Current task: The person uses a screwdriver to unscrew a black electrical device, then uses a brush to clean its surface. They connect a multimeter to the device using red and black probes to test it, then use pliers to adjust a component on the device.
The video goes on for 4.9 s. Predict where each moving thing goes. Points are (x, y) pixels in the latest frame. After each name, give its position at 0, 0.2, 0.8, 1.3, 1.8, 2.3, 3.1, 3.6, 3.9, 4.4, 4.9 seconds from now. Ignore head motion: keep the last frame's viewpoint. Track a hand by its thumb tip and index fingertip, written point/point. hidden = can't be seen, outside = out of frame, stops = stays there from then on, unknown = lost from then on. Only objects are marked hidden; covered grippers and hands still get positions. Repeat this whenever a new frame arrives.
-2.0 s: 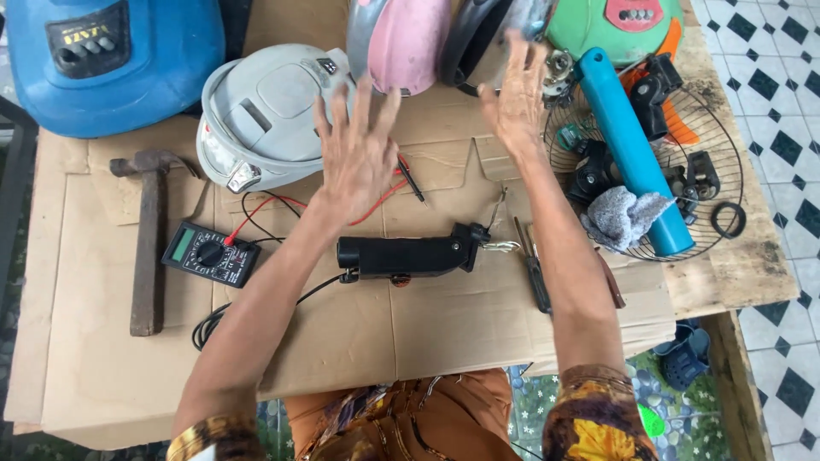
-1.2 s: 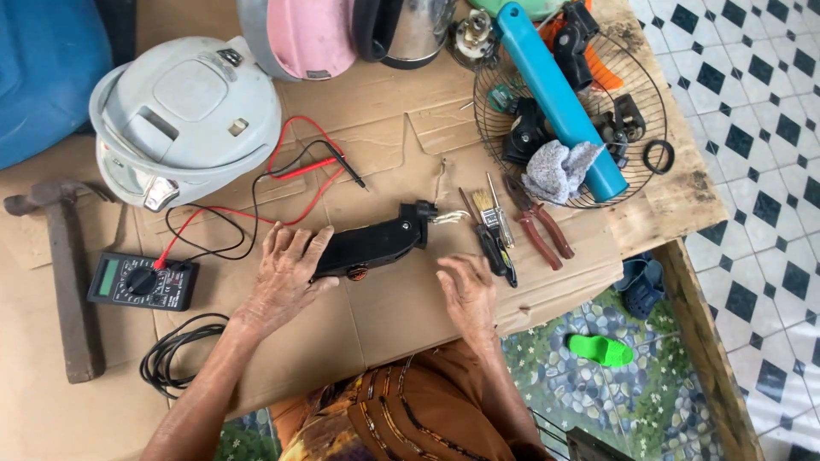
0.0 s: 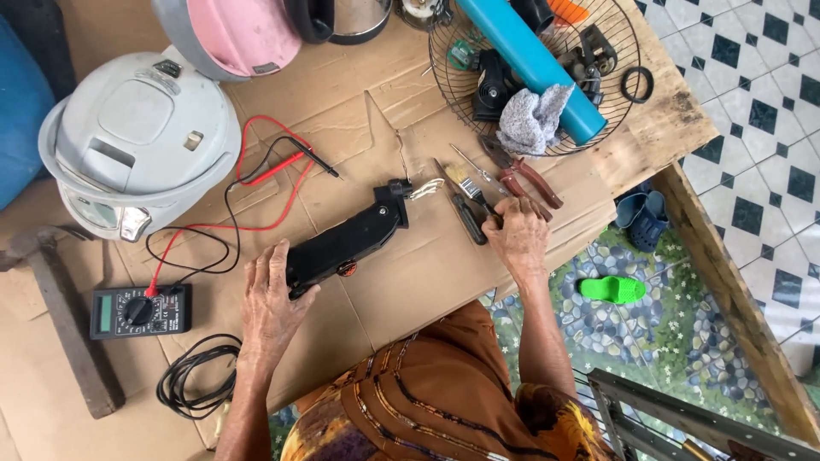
black fan neck housing with power cord: (341, 245) (343, 245) (349, 249) (351, 247) (333, 237) (332, 233) (333, 222) (324, 213) (327, 215) (321, 207) (320, 208)
small paintbrush: (473, 192) (481, 187) (447, 207) (457, 234) (423, 230) (453, 182) (478, 171) (462, 177) (347, 262) (367, 241) (448, 183)
left hand: (315, 289)/(284, 241) (317, 290)/(280, 243) (316, 286)/(292, 248) (315, 282)/(297, 250) (312, 274)/(275, 228) (310, 269)/(277, 234) (300, 254)/(288, 247) (289, 241)/(285, 238) (285, 240)/(291, 246) (270, 233)/(287, 249) (264, 230)/(284, 255)
right hand: (491, 219)/(501, 213) (492, 223)/(499, 215) (458, 237)/(455, 228) (473, 244)/(471, 249) (470, 226)/(457, 224) (487, 202)/(480, 195) (496, 201)/(491, 190) (470, 209)/(470, 197) (394, 267)/(388, 256) (411, 251)/(401, 244) (468, 211)/(462, 197)

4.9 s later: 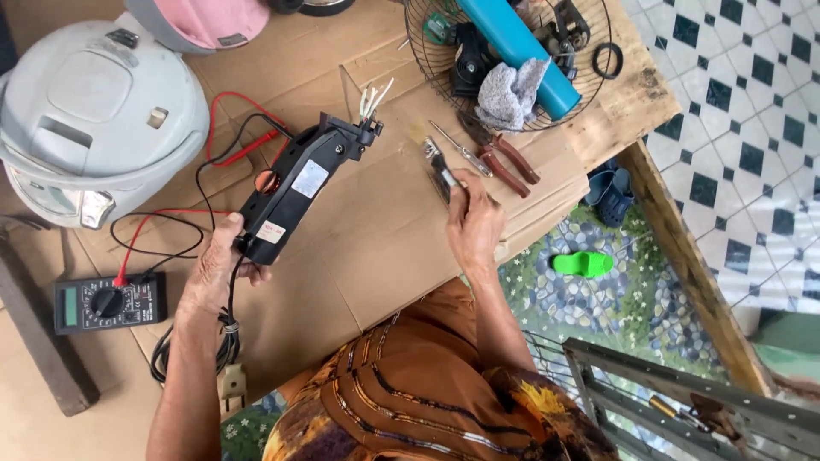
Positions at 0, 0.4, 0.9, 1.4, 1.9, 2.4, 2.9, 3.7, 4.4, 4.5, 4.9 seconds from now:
black fan neck housing with power cord: (299, 187) (300, 185) (297, 188) (292, 179) (296, 184) (294, 183) (314, 199) (341, 211) (294, 172) (289, 171) (287, 175)
small paintbrush: (436, 159) (420, 171) (396, 151) (412, 157) (380, 168) (410, 140) (392, 164) (327, 233) (407, 165) (406, 163) (394, 184)
left hand: (237, 211)/(261, 238) (238, 212)/(258, 239) (234, 210)/(258, 236) (224, 206)/(260, 237) (230, 209)/(266, 237) (229, 212)/(266, 237) (270, 228)/(288, 238) (318, 254)/(281, 225) (232, 209)/(286, 239) (232, 210)/(285, 240) (270, 229)/(277, 236)
right hand: (455, 189)/(449, 174) (444, 194)/(432, 182) (434, 178)/(421, 165) (440, 181)/(429, 169) (418, 184)/(406, 172) (442, 167)/(434, 155) (405, 202)/(402, 188) (388, 241)/(379, 230) (425, 192)/(419, 180) (429, 190)/(423, 176) (428, 198)/(424, 186)

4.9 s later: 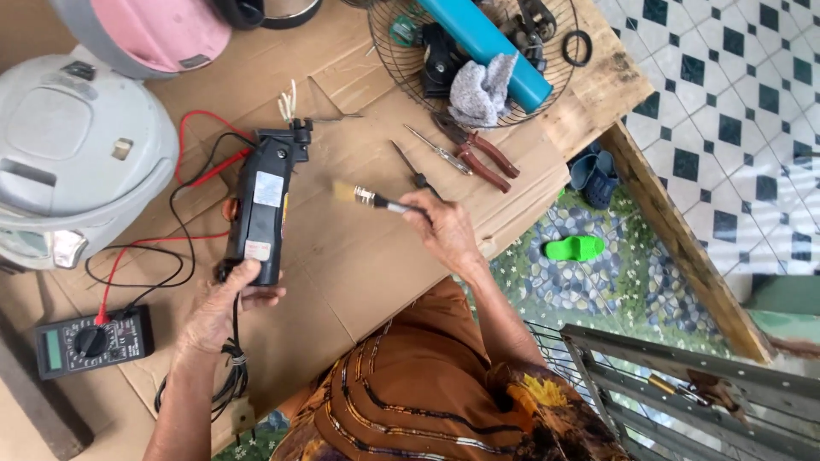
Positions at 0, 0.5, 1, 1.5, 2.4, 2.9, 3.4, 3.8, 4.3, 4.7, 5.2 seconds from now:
black fan neck housing with power cord: (265, 202) (302, 207) (293, 208) (294, 203) (286, 210) (286, 212) (284, 210) (282, 207) (284, 205) (270, 200) (269, 200)
small paintbrush: (375, 200) (392, 209) (375, 219) stops
red-handled pliers: (474, 149) (474, 149) (474, 149) (474, 149) (472, 153) (466, 155) (468, 164) (479, 168) (341, 253) (356, 232) (394, 195)
black-handled screwdriver: (419, 179) (419, 179) (442, 191) (437, 183) (427, 180) stops
left hand: (252, 259)/(260, 263) (269, 258)/(274, 266) (286, 270)/(221, 227) (282, 261)/(245, 213) (277, 286)/(225, 244) (271, 282)/(219, 241) (271, 280)/(213, 239) (273, 278)/(216, 239) (272, 276)/(227, 244) (251, 263)/(234, 247) (248, 260)/(235, 253)
right hand: (409, 213)/(404, 201) (418, 220)/(416, 213) (448, 207)/(456, 194) (443, 202)/(453, 194) (476, 182)/(487, 164) (475, 185)/(480, 170) (474, 179)/(485, 183) (446, 213)/(444, 218) (379, 268)/(369, 254) (370, 278)/(351, 250) (402, 240)/(391, 217)

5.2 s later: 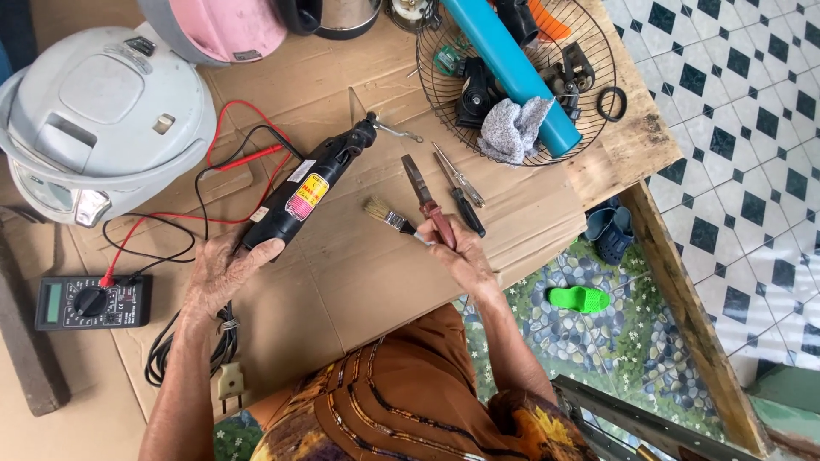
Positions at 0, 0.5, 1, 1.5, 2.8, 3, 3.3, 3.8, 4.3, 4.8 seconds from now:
black fan neck housing with power cord: (305, 192) (302, 200) (294, 199) (293, 206) (288, 226) (281, 217) (262, 204) (266, 208) (274, 212) (283, 222)
red-handled pliers: (429, 205) (432, 199) (418, 181) (413, 178) (415, 182) (413, 187) (409, 186) (399, 182) stops
left hand: (278, 246)/(265, 238) (251, 236)/(257, 252) (226, 248)/(257, 244) (227, 254)/(255, 251) (217, 268)/(241, 268) (210, 265)/(239, 261) (193, 261)/(230, 251) (197, 263)/(231, 255) (205, 266)/(235, 257) (215, 274)/(245, 266)
right hand: (427, 249)/(420, 225) (429, 243)/(421, 216) (421, 227)/(404, 195) (417, 226)/(401, 189) (414, 225)/(406, 212) (426, 238)/(404, 206) (423, 239)/(400, 202) (413, 237)/(389, 202) (400, 228)/(391, 209) (402, 228)/(402, 214)

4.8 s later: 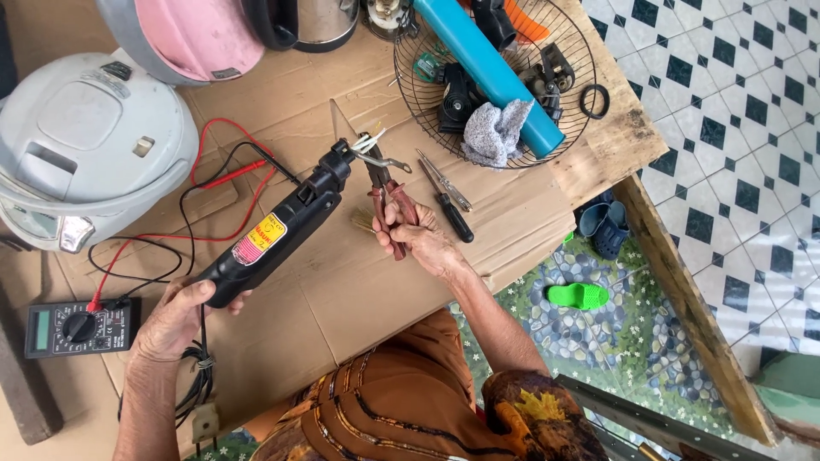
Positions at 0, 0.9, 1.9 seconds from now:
black fan neck housing with power cord: (274, 233) (287, 205) (303, 216)
red-handled pliers: (387, 191) (417, 216) (374, 238)
left hand: (207, 288)/(238, 279) (233, 250)/(247, 262) (269, 273)/(236, 220)
right hand: (392, 234)/(391, 221) (429, 264)/(407, 228) (402, 285)/(369, 258)

